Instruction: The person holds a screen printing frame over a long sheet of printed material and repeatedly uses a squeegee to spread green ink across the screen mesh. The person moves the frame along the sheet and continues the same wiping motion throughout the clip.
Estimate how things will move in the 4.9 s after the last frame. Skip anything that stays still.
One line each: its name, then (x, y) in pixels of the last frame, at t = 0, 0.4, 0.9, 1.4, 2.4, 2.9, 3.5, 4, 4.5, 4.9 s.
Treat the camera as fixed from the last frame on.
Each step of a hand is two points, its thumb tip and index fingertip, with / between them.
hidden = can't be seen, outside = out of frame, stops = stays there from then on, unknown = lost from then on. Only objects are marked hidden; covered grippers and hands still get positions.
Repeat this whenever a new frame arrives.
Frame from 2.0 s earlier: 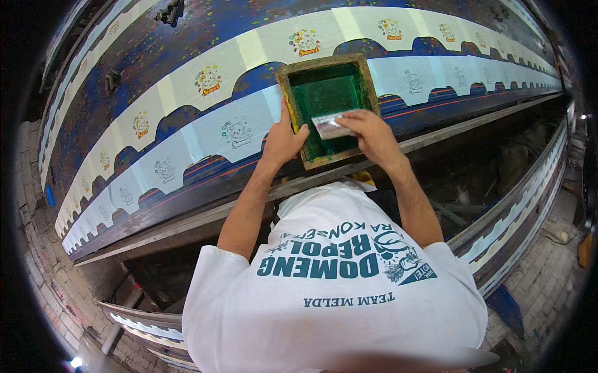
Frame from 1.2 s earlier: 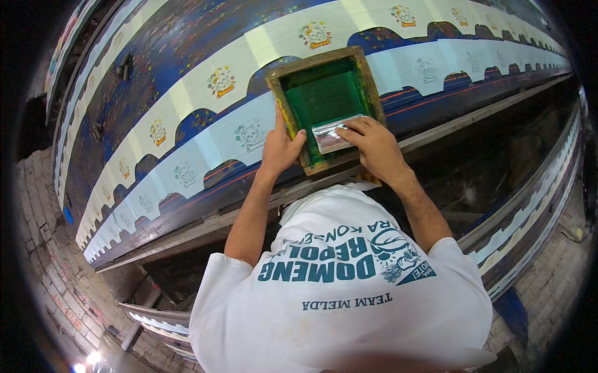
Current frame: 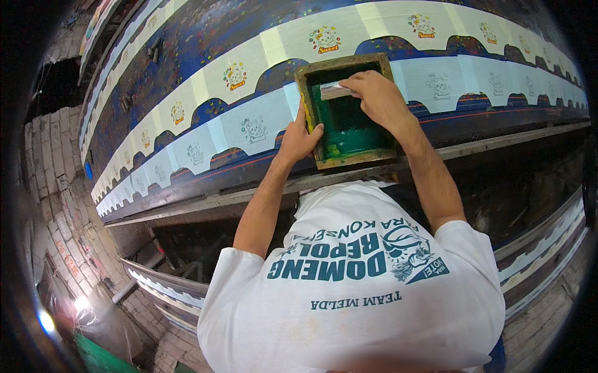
wooden screen printing frame: (347, 110) (352, 111) (354, 111) (361, 106) (423, 96) (427, 96) (433, 97) (434, 98) (463, 92) (482, 91)
small silver squeegee: (342, 90) (355, 133) (355, 120) (367, 131) (441, 120) (431, 74) (434, 73) (443, 120) (478, 116) (497, 114)
left hand: (320, 126)/(300, 93) (325, 126)/(303, 95) (329, 127)/(305, 96) (335, 125)/(309, 92) (399, 112)/(379, 78) (403, 110)/(382, 74) (411, 109)/(385, 76) (410, 111)/(385, 76) (444, 106)/(422, 70) (469, 101)/(451, 68)
right hand: (361, 95)/(343, 84) (376, 136)/(359, 125) (378, 130)/(359, 115) (391, 145)/(372, 128) (453, 131)/(440, 118) (447, 79)/(433, 68) (451, 80)/(438, 68) (459, 131)/(446, 117) (491, 125)/(480, 112) (505, 124)/(498, 110)

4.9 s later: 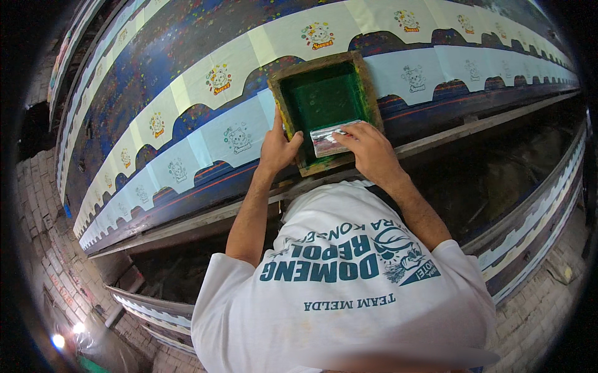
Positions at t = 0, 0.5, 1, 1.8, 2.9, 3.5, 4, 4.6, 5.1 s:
wooden screen printing frame: (326, 112) (325, 112) (325, 112) (328, 112) (326, 112) (327, 116) (328, 112) (399, 90) (396, 88)
small silver squeegee: (336, 139) (336, 138) (312, 87) (333, 106) (333, 145) (328, 110) (338, 139) (418, 112) (417, 107)
left hand: (301, 132)/(275, 101) (298, 133)/(275, 101) (302, 130)/(275, 104) (299, 124)/(275, 103) (295, 125)/(276, 103) (300, 126)/(279, 106) (302, 132)/(273, 102) (376, 107)/(351, 75) (378, 106)/(353, 77)
right hand: (354, 147)/(338, 134) (355, 146)/(338, 135) (330, 88)/(313, 80) (356, 110)/(335, 102) (351, 147)/(336, 139) (350, 110)/(332, 103) (360, 144)/(341, 134) (434, 117)/(419, 108) (429, 119)/(420, 104)

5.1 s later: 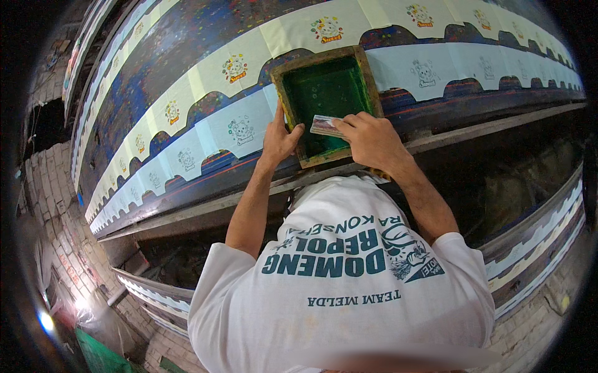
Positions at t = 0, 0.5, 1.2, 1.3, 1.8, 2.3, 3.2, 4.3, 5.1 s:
wooden screen printing frame: (327, 104) (329, 105) (335, 104) (335, 105) (337, 106) (355, 97) (407, 84) (415, 85) (416, 83)
small silver squeegee: (335, 127) (331, 107) (337, 121) (330, 94) (344, 125) (368, 123) (430, 107) stops
left hand: (302, 127)/(281, 98) (303, 124)/(280, 94) (309, 121)/(285, 90) (309, 121)/(285, 90) (310, 123)/(283, 92) (327, 118)/(301, 84) (385, 101)/(362, 67) (391, 100)/(365, 68) (395, 99)/(368, 65)
right hand: (351, 139)/(339, 123) (351, 107)/(335, 100) (358, 119)/(340, 111) (353, 95)/(333, 87) (367, 126)/(347, 117) (388, 131)/(371, 118) (443, 118)/(431, 104) (444, 103)/(430, 93) (446, 108)/(431, 97)

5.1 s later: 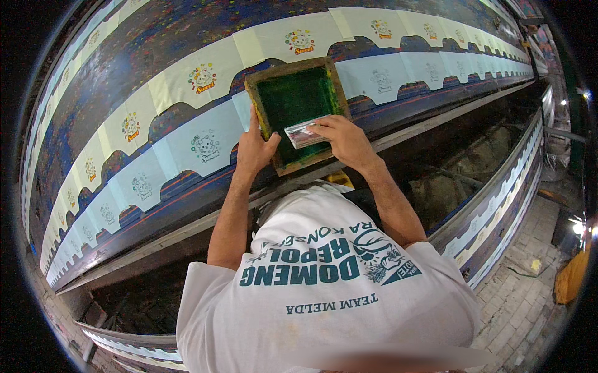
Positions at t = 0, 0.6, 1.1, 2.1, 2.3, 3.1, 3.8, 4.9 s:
wooden screen printing frame: (298, 114) (288, 115) (279, 119) (293, 116) (294, 116) (332, 97) (370, 92) (373, 90)
small silver squeegee: (309, 132) (305, 154) (293, 159) (311, 154) (312, 154) (351, 134) (390, 116) (373, 75)
left hand: (275, 134)/(248, 105) (261, 138)/(240, 111) (255, 140)/(235, 117) (266, 138)/(243, 110) (266, 137)/(243, 109) (311, 117)/(286, 89) (352, 107)/(327, 79) (353, 105)/(328, 76)
right hand: (329, 134)/(311, 127) (363, 113)/(355, 97) (372, 101)/(364, 98) (368, 92)/(354, 88) (369, 94)/(356, 91) (408, 115)/(407, 112) (404, 122)/(392, 111) (389, 78)/(375, 71)

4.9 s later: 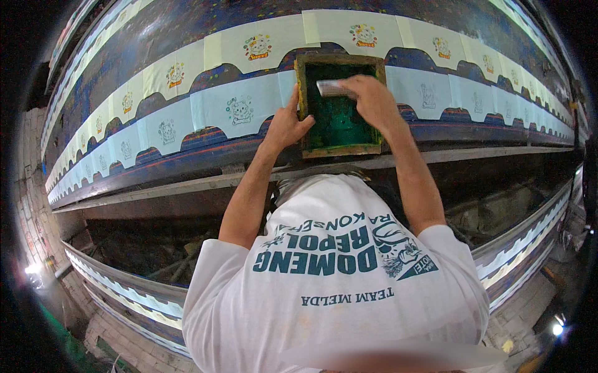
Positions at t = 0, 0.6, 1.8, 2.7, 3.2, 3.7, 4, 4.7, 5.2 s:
wooden screen printing frame: (341, 105) (342, 104) (334, 106) (396, 102) (408, 104) (411, 104) (412, 105) (418, 106) (419, 107)
small silver squeegee: (338, 88) (340, 78) (339, 127) (406, 125) (424, 125) (427, 128) (421, 94) (423, 98) (426, 124)
left hand: (311, 118)/(293, 84) (314, 118)/(296, 82) (305, 119)/(290, 87) (370, 115)/(354, 79) (387, 115)/(374, 83) (390, 114)/(375, 81) (393, 116)/(375, 81) stops
right hand: (358, 94)/(342, 83) (358, 83)/(344, 73) (353, 139)/(340, 123) (417, 139)/(408, 121) (431, 138)/(424, 121) (435, 139)/(428, 124) (435, 100)/(424, 90) (437, 103)/(427, 94) (439, 132)/(429, 119)

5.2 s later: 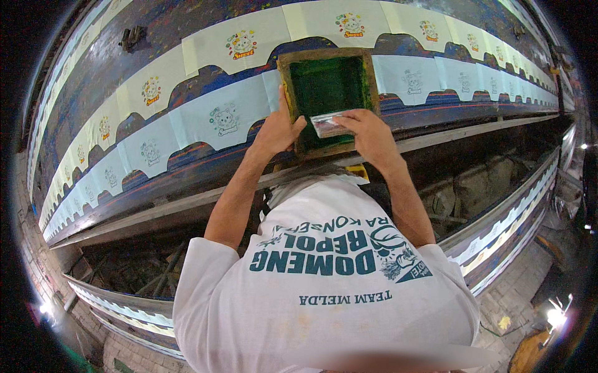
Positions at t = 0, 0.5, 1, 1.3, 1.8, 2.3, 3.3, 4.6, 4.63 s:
wooden screen printing frame: (329, 103) (370, 91) (394, 89) (392, 89) (395, 89) (400, 91) (428, 83) (442, 88) (443, 88)
small silver squeegee: (335, 124) (382, 115) (414, 111) (414, 116) (407, 82) (403, 69) (443, 108) (455, 72) (454, 73)
left hand: (302, 118)/(274, 86) (345, 108)/(323, 70) (374, 102)/(360, 72) (372, 102)/(355, 71) (374, 103)/(355, 70) (379, 102)/(358, 67) (413, 97)/(396, 63) (433, 98)/(417, 71) (434, 98)/(417, 71)
right hand: (354, 130)/(337, 117) (399, 127)/(386, 111) (422, 123)/(416, 109) (423, 123)/(413, 112) (417, 91)/(408, 78) (418, 76)/(408, 68) (452, 119)/(446, 105) (463, 79)/(456, 69) (463, 81)/(456, 71)

